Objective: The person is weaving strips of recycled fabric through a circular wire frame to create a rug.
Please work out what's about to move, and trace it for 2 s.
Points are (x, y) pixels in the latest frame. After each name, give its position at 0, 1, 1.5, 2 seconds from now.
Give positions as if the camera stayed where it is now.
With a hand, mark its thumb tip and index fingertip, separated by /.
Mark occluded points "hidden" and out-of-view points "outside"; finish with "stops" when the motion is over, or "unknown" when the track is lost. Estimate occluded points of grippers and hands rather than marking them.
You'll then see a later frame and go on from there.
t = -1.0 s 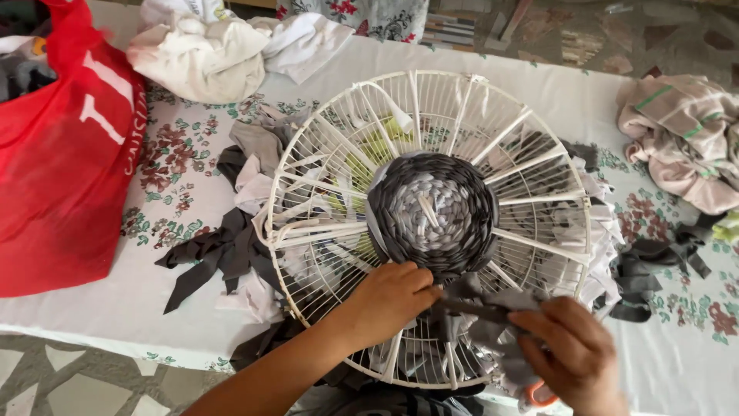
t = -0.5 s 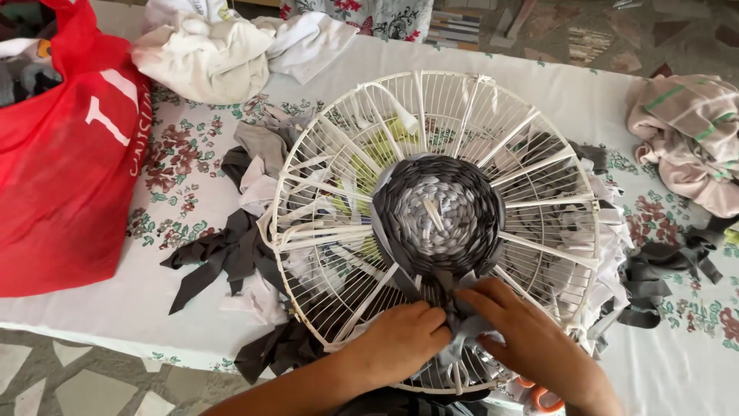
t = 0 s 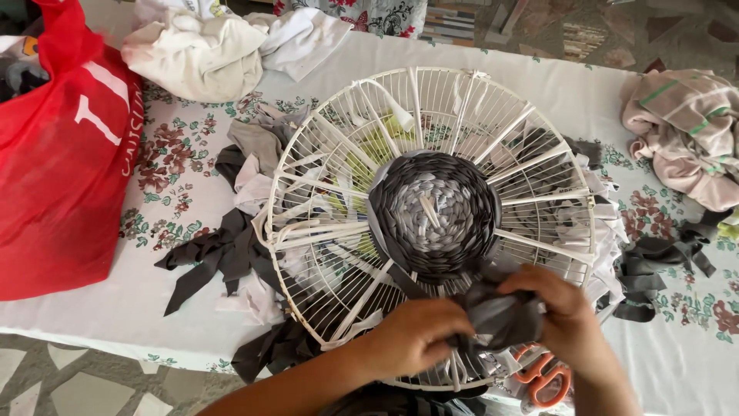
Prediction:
bunch of gray fabric strips: (499, 314) (532, 350) (428, 339) (427, 346)
left hand: (447, 351)/(470, 331) (466, 333)/(484, 293) (431, 342)/(449, 284) (427, 351)/(433, 320)
right hand: (503, 315)/(502, 293) (502, 391)/(506, 363) (433, 306)/(437, 287) (453, 346)/(432, 319)

